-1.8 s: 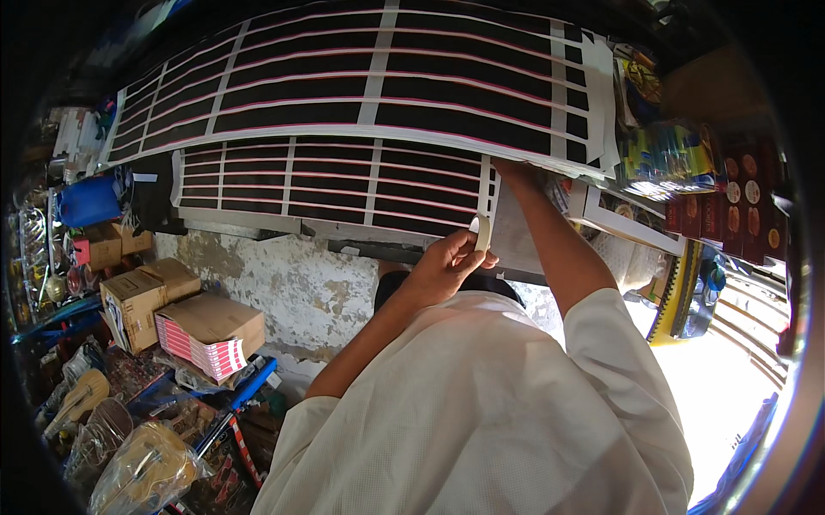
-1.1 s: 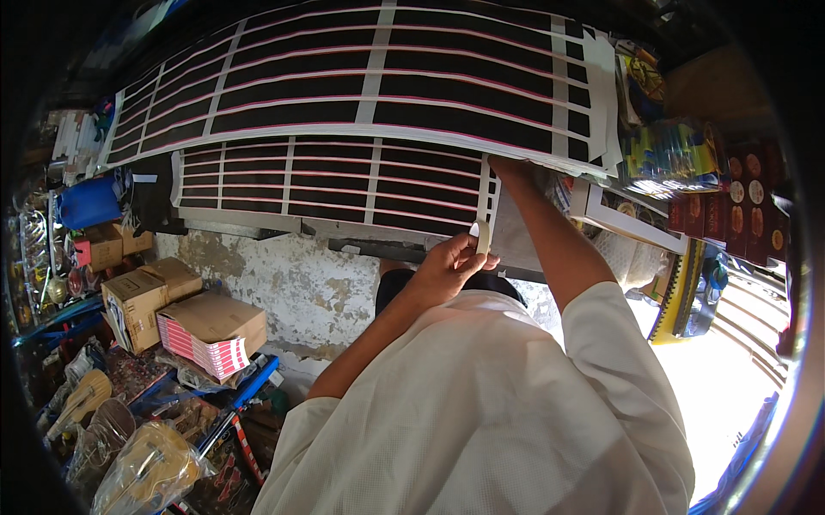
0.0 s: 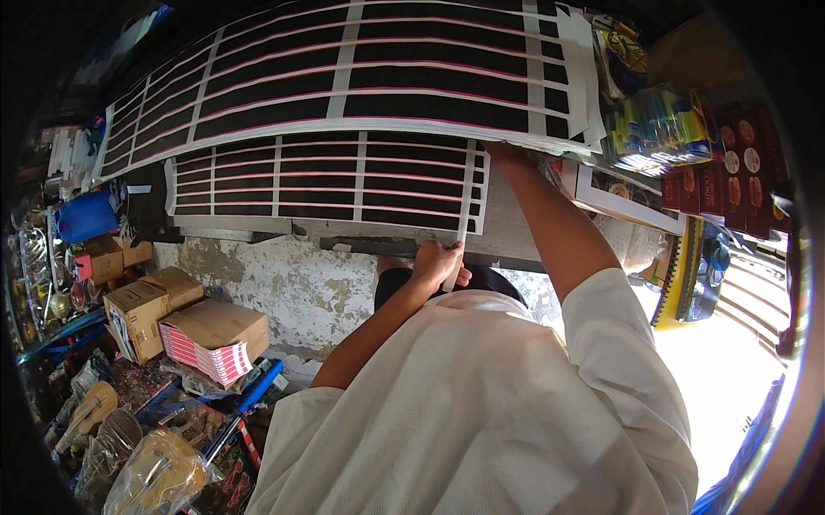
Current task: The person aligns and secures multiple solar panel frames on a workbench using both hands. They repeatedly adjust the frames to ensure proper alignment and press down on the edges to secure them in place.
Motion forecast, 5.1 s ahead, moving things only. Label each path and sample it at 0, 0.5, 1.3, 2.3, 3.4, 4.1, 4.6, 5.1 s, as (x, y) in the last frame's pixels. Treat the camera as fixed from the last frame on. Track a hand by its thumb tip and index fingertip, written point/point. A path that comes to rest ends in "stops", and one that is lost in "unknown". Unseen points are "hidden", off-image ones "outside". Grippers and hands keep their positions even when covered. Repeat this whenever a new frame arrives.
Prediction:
roll of white tape: (452, 274) (452, 273) (452, 274) (455, 273) (418, 252) (406, 245) (355, 239) (172, 219)
left hand: (464, 242)/(462, 264) (465, 242)/(464, 264) (464, 240)/(464, 260) (464, 251)/(465, 260) (412, 268)/(408, 242) (397, 270)/(388, 233) (349, 259)/(339, 223) (179, 235)/(168, 222)
right hand: (475, 119)/(480, 101) (476, 120)/(481, 103) (467, 224)/(470, 214) (464, 240)/(455, 227) (455, 245)/(452, 231) (425, 210)/(425, 189) (365, 224)/(372, 189) (344, 232)/(353, 200)

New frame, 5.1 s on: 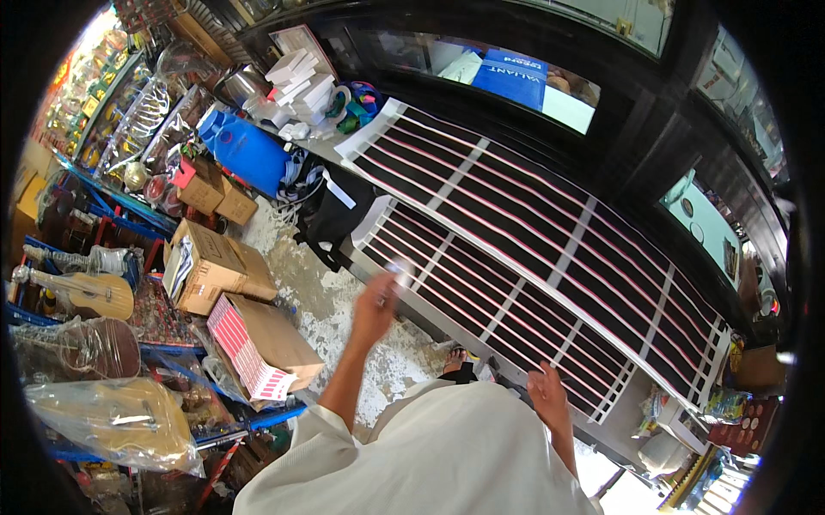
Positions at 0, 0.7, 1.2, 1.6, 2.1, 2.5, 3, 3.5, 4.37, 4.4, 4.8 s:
roll of white tape: (397, 274) (319, 159) hidden hidden hidden hidden hidden hidden hidden hidden hidden
left hand: (392, 293)/(394, 275) (316, 170)/(309, 160) (491, 356)/(496, 345) (532, 383)/(538, 371) (531, 378)/(537, 369) stops
right hand: (529, 385)/(543, 364) (521, 430)/(527, 425) (592, 431)/(594, 429) (590, 415)/(593, 417) (586, 413)/(588, 414) stops

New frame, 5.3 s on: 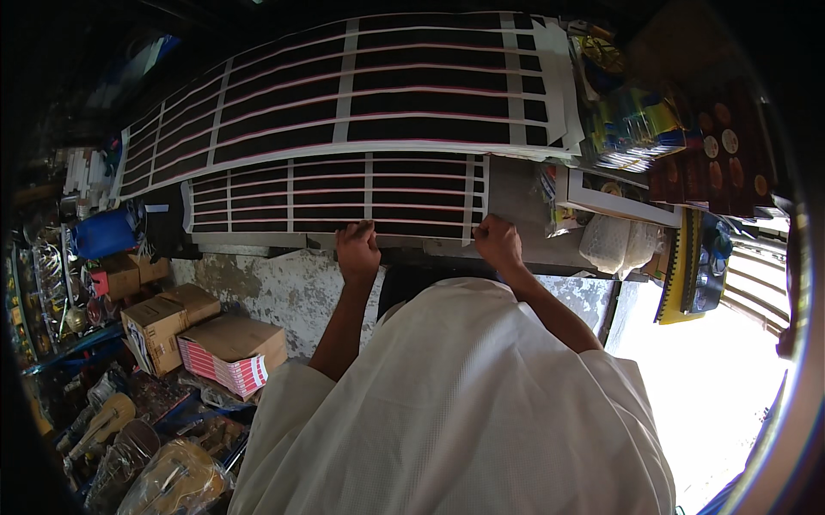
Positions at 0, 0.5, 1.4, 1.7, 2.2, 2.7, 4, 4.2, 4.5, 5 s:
left hand: (372, 233)/(372, 222) (379, 235)/(372, 222) (429, 239)/(424, 222) (432, 236)/(429, 222) (440, 236)/(439, 224) (442, 237)/(444, 226) (457, 241)/(460, 230) (461, 240)/(463, 228) stops

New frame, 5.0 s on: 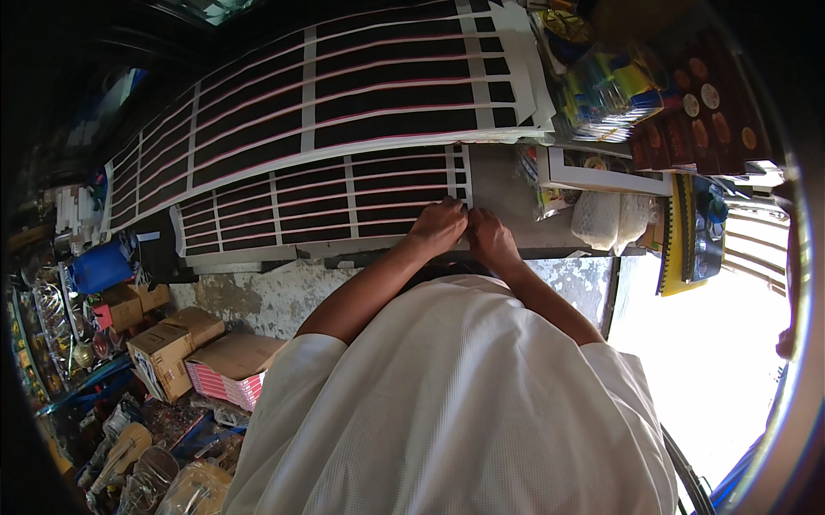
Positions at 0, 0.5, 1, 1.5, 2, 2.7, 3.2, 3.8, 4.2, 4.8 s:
left hand: (455, 231)/(454, 221) (453, 230)/(451, 221) (456, 232)/(455, 219) (459, 252)/(458, 224) (456, 233)/(455, 218) (459, 228)/(458, 223) (453, 229)/(451, 222) (337, 228)/(333, 212) (350, 232)/(347, 215) (352, 233)/(349, 216)
right hand: (471, 229)/(472, 218) (472, 229)/(471, 220) (471, 228)/(472, 220) (471, 227)/(470, 221) (472, 227)/(471, 220) (474, 228)/(474, 219) (473, 227)/(472, 220) (470, 214)/(474, 200) (466, 210)/(471, 202) (468, 204)/(474, 197)

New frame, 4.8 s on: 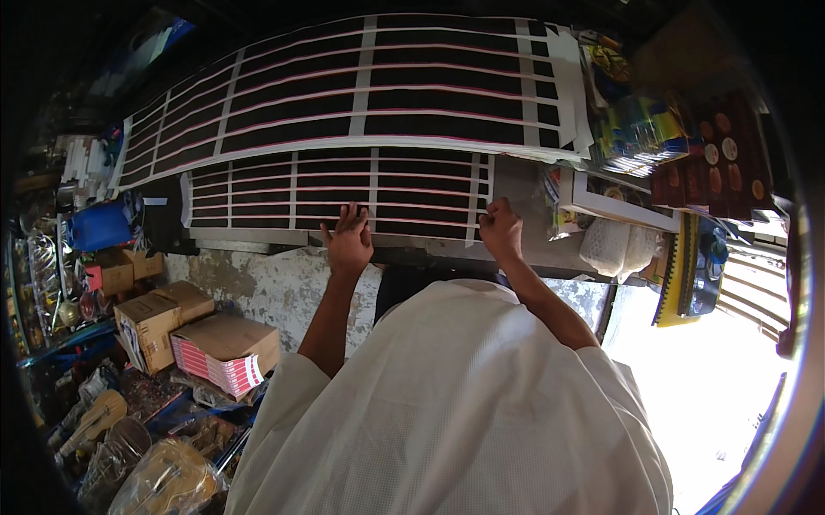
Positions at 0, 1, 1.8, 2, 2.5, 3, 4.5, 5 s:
left hand: (365, 228)/(365, 210) (408, 246)/(403, 221) (431, 253)/(423, 221) (439, 255)/(430, 222) (458, 257)/(449, 222) (463, 252)/(459, 222) (469, 223)/(472, 214) (466, 222)/(467, 214)

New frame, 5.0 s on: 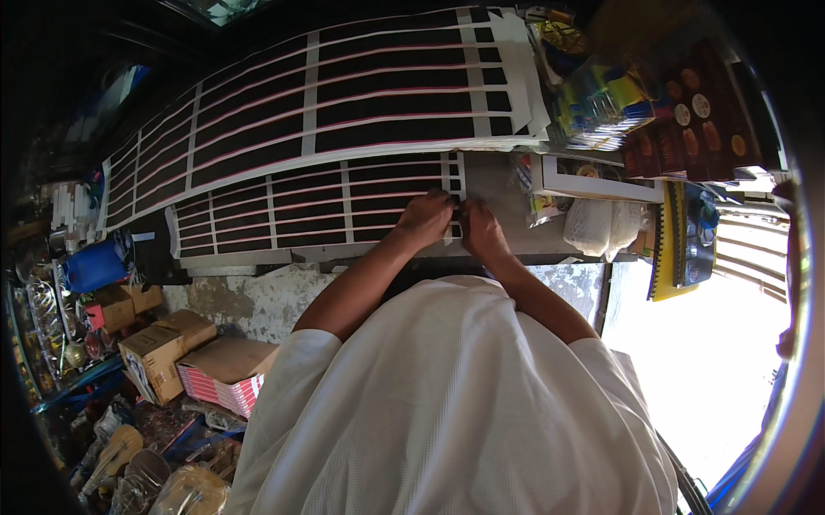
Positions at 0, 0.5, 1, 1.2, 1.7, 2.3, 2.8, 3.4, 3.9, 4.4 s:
left hand: (444, 219)/(444, 212) (443, 219)/(444, 213) (449, 219)/(450, 210) (384, 209)/(382, 198) (336, 219)/(333, 206) (336, 222)/(333, 206) (344, 223)/(336, 205) (420, 241)/(408, 210) (445, 243)/(432, 207) (456, 244)/(445, 204)
right hand: (467, 221)/(464, 209) (465, 222)/(464, 209) (466, 220)/(466, 208) (469, 212)/(472, 205) (456, 198)/(464, 197) (461, 195)/(464, 193) (459, 197)/(465, 196) (464, 198)/(468, 195) (462, 206)/(463, 192) (458, 204)/(466, 197)

